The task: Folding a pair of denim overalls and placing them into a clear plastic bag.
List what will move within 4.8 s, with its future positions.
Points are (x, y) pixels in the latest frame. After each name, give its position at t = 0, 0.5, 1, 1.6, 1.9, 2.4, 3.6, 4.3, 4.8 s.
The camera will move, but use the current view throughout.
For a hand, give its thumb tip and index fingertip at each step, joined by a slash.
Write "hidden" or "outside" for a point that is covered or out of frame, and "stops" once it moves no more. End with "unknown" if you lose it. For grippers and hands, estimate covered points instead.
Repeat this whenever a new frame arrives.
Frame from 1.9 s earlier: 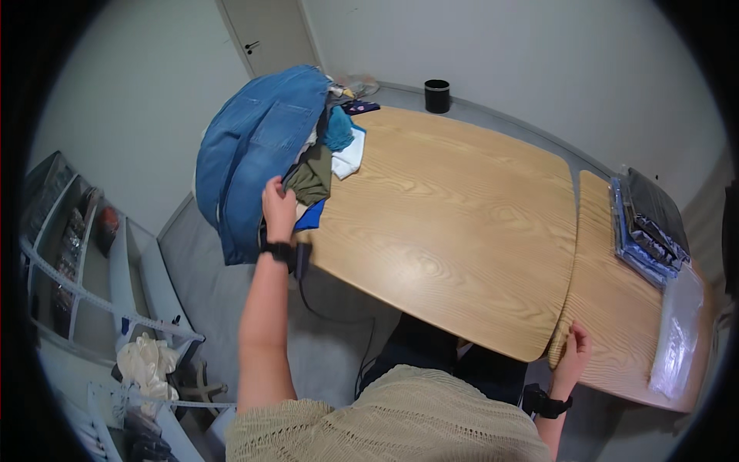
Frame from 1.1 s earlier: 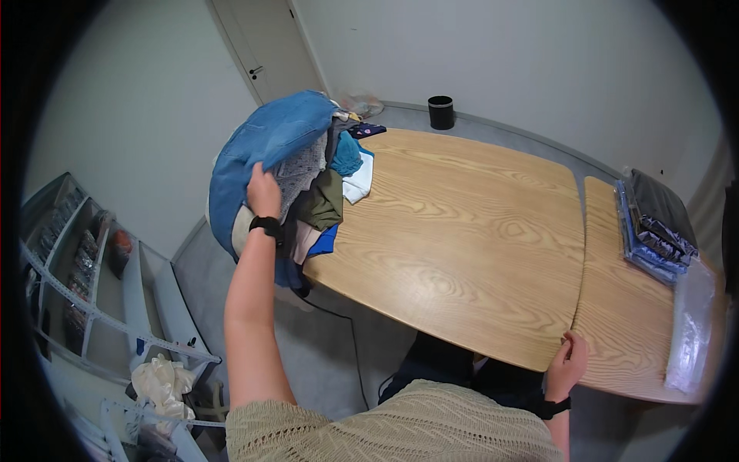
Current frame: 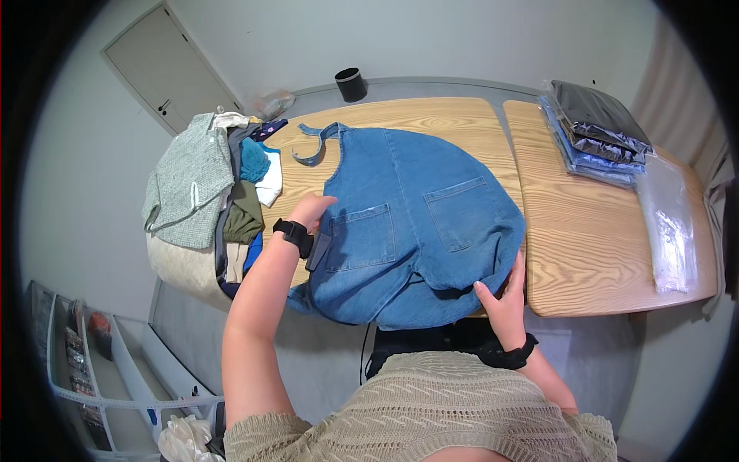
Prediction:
blue denim overalls: (404, 225) (422, 248) (417, 270) (409, 269) (408, 266) (377, 253) (372, 315) (380, 281) (388, 250)
left hand: (332, 198)/(325, 202) (323, 208)/(330, 210) (326, 287)/(331, 281) (312, 260)/(320, 263) (329, 210)/(336, 220) (281, 206)/(290, 189) (249, 278)/(244, 255) (312, 151)/(300, 161) (285, 146)/(281, 157)
right hand: (474, 287)/(512, 247) (528, 307)/(544, 253) (507, 245)/(504, 223) (396, 195)/(411, 195) (388, 176)/(391, 186) (385, 168)/(373, 164) (436, 256)/(433, 213) (340, 159)/(357, 147) (392, 112)/(397, 114)

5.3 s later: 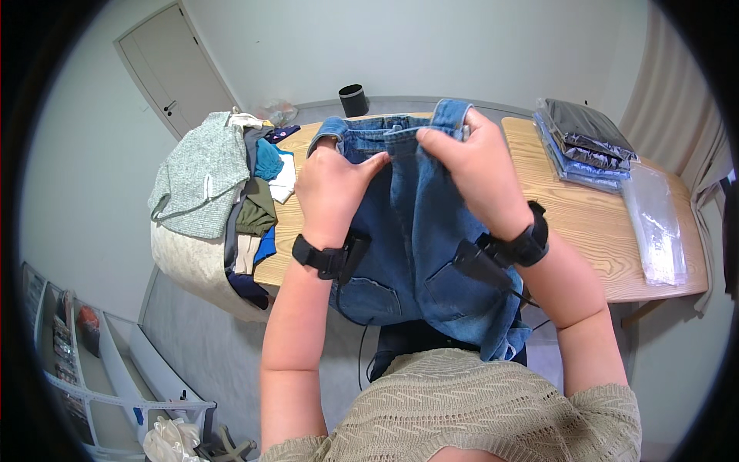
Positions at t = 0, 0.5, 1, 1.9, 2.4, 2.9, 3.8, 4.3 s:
blue denim overalls: (416, 243) (418, 251) (438, 271) (354, 130) (287, 134) (434, 91) (472, 246) (453, 246)
left hand: (378, 158)/(333, 149) (377, 162)/(359, 147) (393, 195)/(395, 164) (260, 261)/(253, 251) (391, 265)/(330, 249) (245, 234)/(245, 201) (332, 255)/(356, 231) (313, 238)/(319, 214)
right hand: (421, 134)/(428, 135) (398, 151)/(405, 146) (389, 152)/(404, 154) outside outside unknown

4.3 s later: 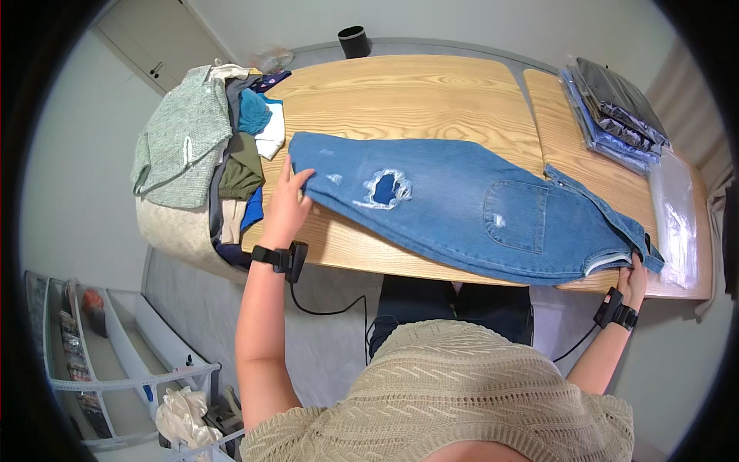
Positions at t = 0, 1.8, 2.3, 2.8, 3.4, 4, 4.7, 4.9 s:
blue denim overalls: (462, 208) (459, 220) (456, 221) (460, 225) (458, 224) (471, 220) (461, 226) (477, 225)
left hand: (304, 198)/(310, 171) (285, 201)/(284, 184) (283, 185)/(281, 180) (283, 186)/(273, 181) (288, 211)/(280, 181) (388, 267)/(387, 227) (379, 284)/(400, 249) (393, 281)/(414, 249)
right hand: (634, 255)/(635, 250) (634, 252)/(634, 250) (633, 253)/(633, 250) (623, 266)/(629, 251) (625, 242)/(644, 244) (667, 228)/(662, 226) (615, 211)/(619, 213) (631, 205)/(639, 201)

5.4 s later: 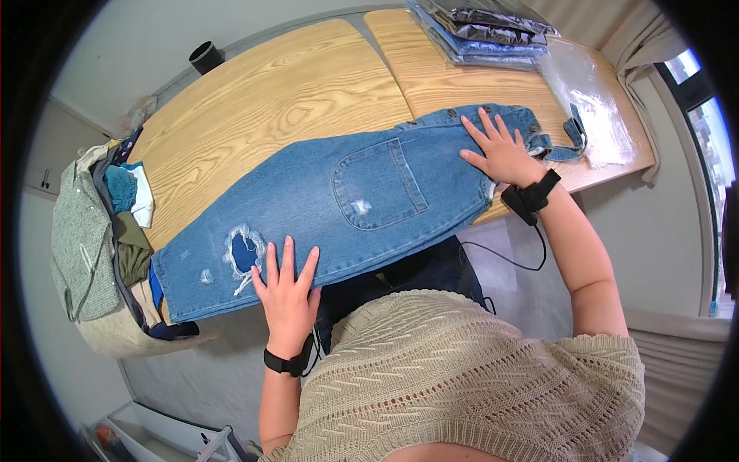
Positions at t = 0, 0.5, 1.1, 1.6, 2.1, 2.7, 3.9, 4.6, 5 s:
blue denim overalls: (352, 202) (349, 204) (343, 209) (329, 201) (324, 201) (342, 184) (346, 189) stops
left hand: (311, 290)/(314, 251) (307, 285)/(310, 257) (283, 295)/(286, 261) (310, 286)/(292, 250) (307, 283)/(291, 249) stops
right hand: (463, 153)/(464, 118) (453, 225)/(437, 206) (465, 214)/(441, 201) (398, 212)/(361, 175) (292, 180)/(299, 135) (556, 135)/(534, 129) (458, 167)/(439, 128) (452, 145)/(443, 118) (511, 125)/(520, 133)

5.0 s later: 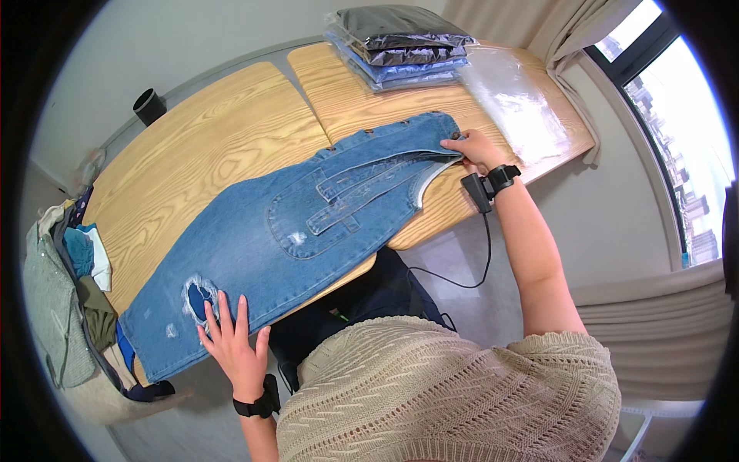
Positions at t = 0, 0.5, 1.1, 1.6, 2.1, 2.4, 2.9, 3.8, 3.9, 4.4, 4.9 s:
blue denim overalls: (289, 231) (301, 240) (303, 229) (302, 231) (269, 256) (264, 258) (259, 258) (258, 250) (260, 250) (303, 232) (302, 230)
left hand: (260, 330)/(240, 299) (270, 338)/(240, 300) (370, 286)/(362, 240) (371, 285)/(363, 240) (374, 283)/(364, 241) (373, 285)/(361, 246) (339, 276)/(329, 245) (328, 300)/(325, 243) (329, 298)/(327, 241) (385, 264)/(382, 201) (385, 265)/(379, 202)
right hand: (441, 142)/(452, 148) (481, 149)/(474, 150) (465, 162)/(454, 156) (433, 167)/(430, 154) (372, 227)/(340, 202) (368, 232)/(330, 204) (353, 246)/(333, 210) (390, 224)/(394, 203) (393, 228)/(392, 210) (453, 183)/(446, 174) (454, 182)/(440, 170)

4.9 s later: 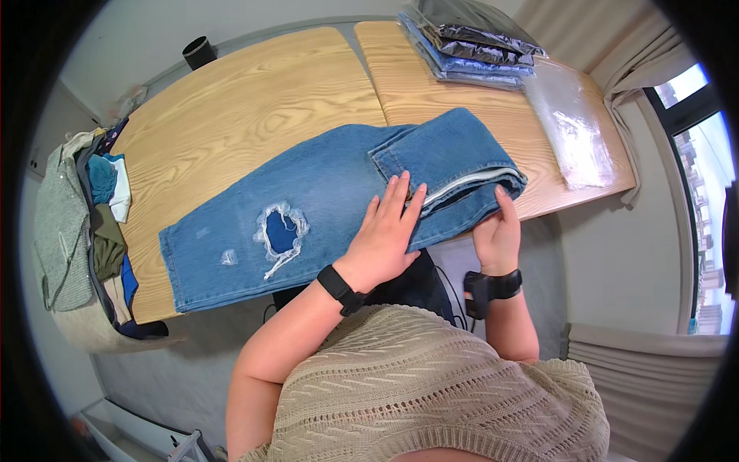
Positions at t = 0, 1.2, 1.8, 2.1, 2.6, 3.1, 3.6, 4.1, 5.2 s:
blue denim overalls: (341, 199) (292, 218) (278, 226) (264, 231) (278, 222) (308, 194) (331, 192) (320, 199) (320, 201)
left hand: (415, 252)/(424, 188) (337, 302)/(333, 270) (335, 300)/(330, 278) (226, 302)/(229, 308) (189, 304)/(198, 300) (291, 253)/(278, 209) (311, 234)/(310, 190) (344, 243)/(339, 210) (273, 219)/(274, 213)
right hand: (501, 187)/(489, 172) (336, 245)/(317, 216) (309, 251)/(290, 225) (320, 241)/(294, 219) (344, 221)/(340, 189) (365, 205)/(371, 191) (388, 192)/(392, 179) (345, 232)/(303, 215) (328, 283)/(298, 273)

